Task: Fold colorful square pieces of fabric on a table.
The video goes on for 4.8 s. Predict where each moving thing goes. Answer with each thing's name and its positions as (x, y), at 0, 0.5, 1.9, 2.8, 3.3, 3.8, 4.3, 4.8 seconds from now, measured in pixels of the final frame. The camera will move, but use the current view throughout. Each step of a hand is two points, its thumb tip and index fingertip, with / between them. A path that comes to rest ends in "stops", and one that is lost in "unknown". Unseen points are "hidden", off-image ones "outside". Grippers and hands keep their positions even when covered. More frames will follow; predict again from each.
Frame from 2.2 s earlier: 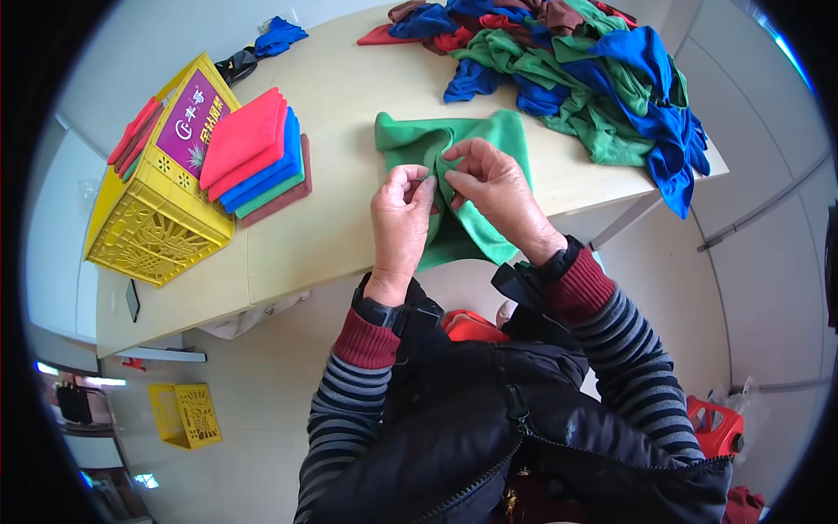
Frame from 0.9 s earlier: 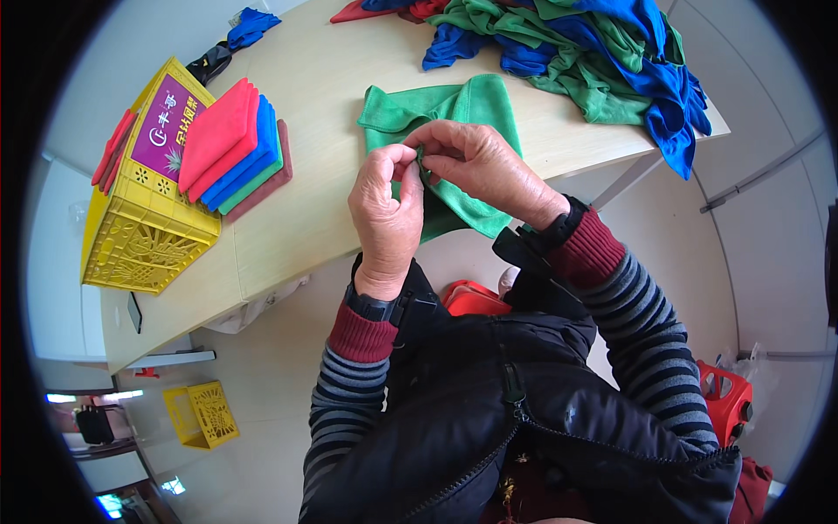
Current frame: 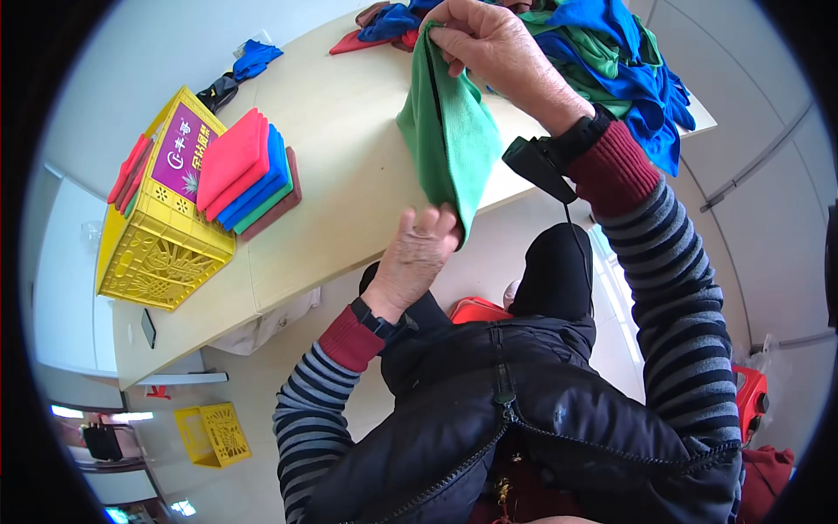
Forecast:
green square cloth: (448, 138) (456, 111) (432, 103) (398, 174) (397, 178) (397, 180) (393, 182) (389, 193)
left hand: (442, 249)/(442, 236) (336, 198)/(313, 190) (270, 42)/(270, 38) (320, 271)/(320, 263) (320, 273)/(319, 264) (320, 274)/(320, 264) (378, 271)/(371, 243) (417, 269)/(412, 259)
right hand: (433, 34)/(428, 40) outside outside (495, 215)/(492, 208) (495, 219)/(493, 210) unknown

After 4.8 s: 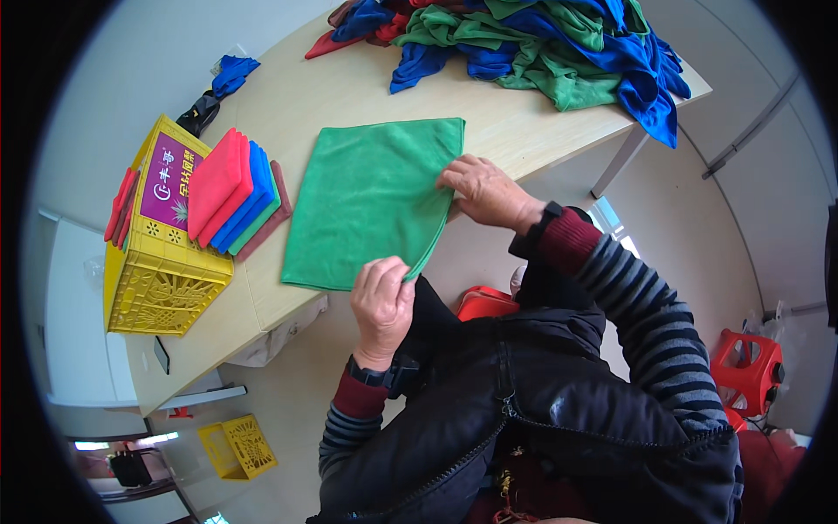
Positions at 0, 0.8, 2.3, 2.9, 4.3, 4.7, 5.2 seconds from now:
green square cloth: (373, 199) (359, 203) (402, 166) (402, 174) stops
left hand: (410, 275)/(404, 266) (277, 278)/(269, 271) (329, 268)/(331, 259) (342, 229)/(338, 215) (349, 160)/(332, 146) (379, 135)/(368, 117) (345, 143)/(326, 132)
right hand: (462, 199)/(448, 191) (477, 138)/(473, 133) (518, 180)/(516, 178) (460, 173)/(461, 162) (431, 117)/(439, 92) (375, 133)/(375, 110) (425, 107)/(431, 86)

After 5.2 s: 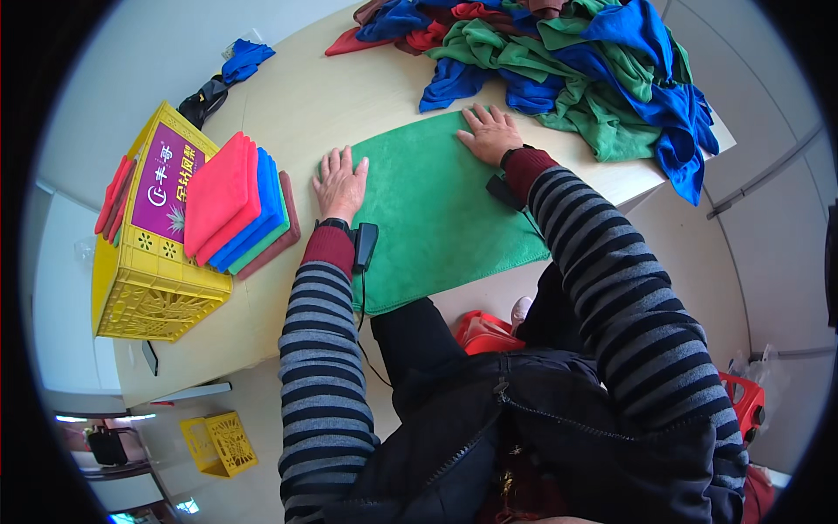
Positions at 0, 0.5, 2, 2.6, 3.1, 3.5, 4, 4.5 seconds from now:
green square cloth: (429, 207) (429, 207) (424, 221) (419, 229) (413, 199) (414, 202) (420, 219) (425, 229)
left hand: (365, 162)/(344, 146) (343, 199)/(320, 183) (353, 321)/(351, 304) (313, 297)/(308, 292) (319, 209)/(311, 203) (332, 257)/(309, 236) (334, 282)/(312, 261) (335, 290)/(315, 269)
right hand: (457, 133)/(464, 109) (501, 148)/(506, 122) (542, 256)/(521, 226) (540, 214)/(528, 207) (482, 145)/(484, 145) (515, 183)/(515, 167) (519, 200)/(511, 181) (528, 221)/(519, 194)

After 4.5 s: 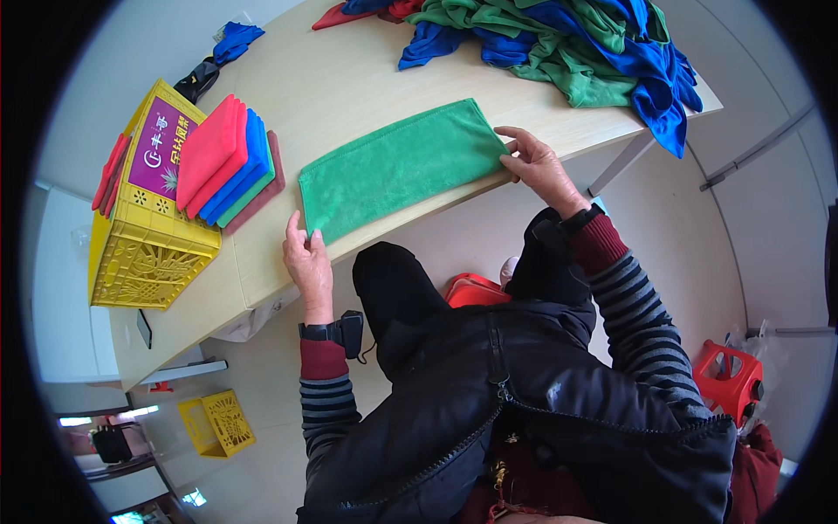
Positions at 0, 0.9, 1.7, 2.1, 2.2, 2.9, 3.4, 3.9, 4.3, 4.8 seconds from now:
left hand: (317, 234)/(298, 213) (316, 233)/(297, 213) (324, 237)/(303, 217) (335, 230)/(317, 209) (364, 226)/(353, 204) (374, 168)/(371, 150) (388, 146)/(375, 142) (403, 139)/(390, 134) (418, 134)/(406, 128) (433, 128)/(421, 120)
right hand: (502, 157)/(492, 133) (509, 176)/(497, 156) (516, 166)/(504, 150) (484, 161)/(471, 146) (447, 179)/(434, 168) (429, 232)/(414, 202) (434, 231)/(416, 201) unknown

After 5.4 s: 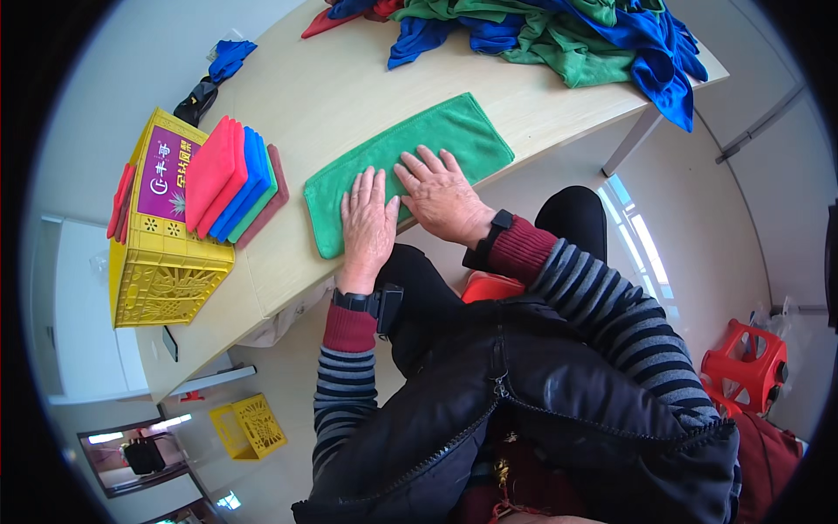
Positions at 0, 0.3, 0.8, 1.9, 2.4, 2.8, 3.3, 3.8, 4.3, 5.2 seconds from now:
left hand: (395, 198)/(379, 173) (349, 218)/(327, 197) (368, 207)/(355, 182) (384, 190)/(367, 166) (349, 194)/(328, 174) (373, 191)/(349, 168) (365, 197)/(343, 175) (351, 196)/(327, 178) (381, 183)/(363, 158) (579, 463)/(599, 413)
right hand: (407, 196)/(400, 164) (450, 154)/(453, 122) (431, 171)/(422, 143) (416, 161)/(412, 130) (435, 133)/(440, 103) (401, 169)/(398, 135) (447, 138)/(444, 108) (447, 133)/(442, 104) (408, 156)/(404, 126) (433, 145)/(434, 116)

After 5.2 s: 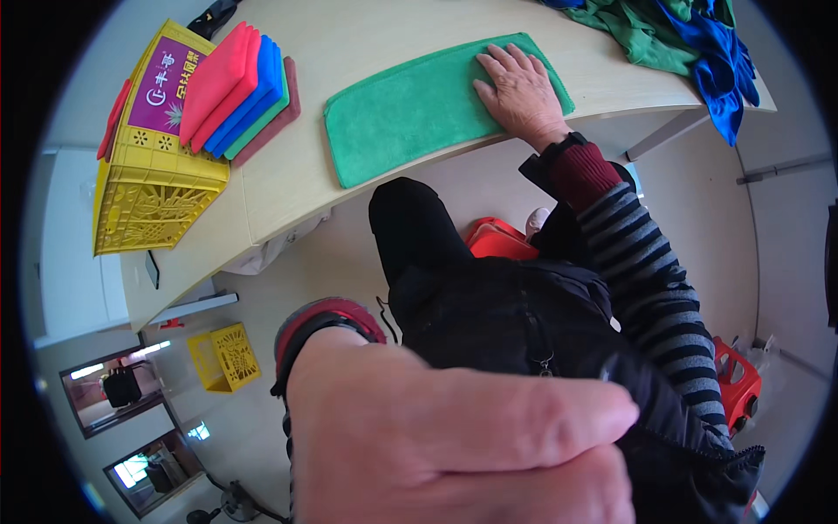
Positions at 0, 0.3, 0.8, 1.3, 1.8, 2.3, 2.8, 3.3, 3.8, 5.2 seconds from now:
green square cloth: (441, 105) (441, 105) (441, 105) (441, 105) (441, 105) (434, 102) (411, 114) (403, 108) (461, 79) (458, 89)
left hand: (651, 480)/(696, 432) outside/(651, 498) (329, 452)/(356, 415) (396, 118)/(377, 92) (355, 125)/(327, 129) (348, 119)/(349, 116) (318, 137)/(323, 128) (309, 82)/(315, 70) (471, 43)/(446, 20) (439, 134)/(437, 95)

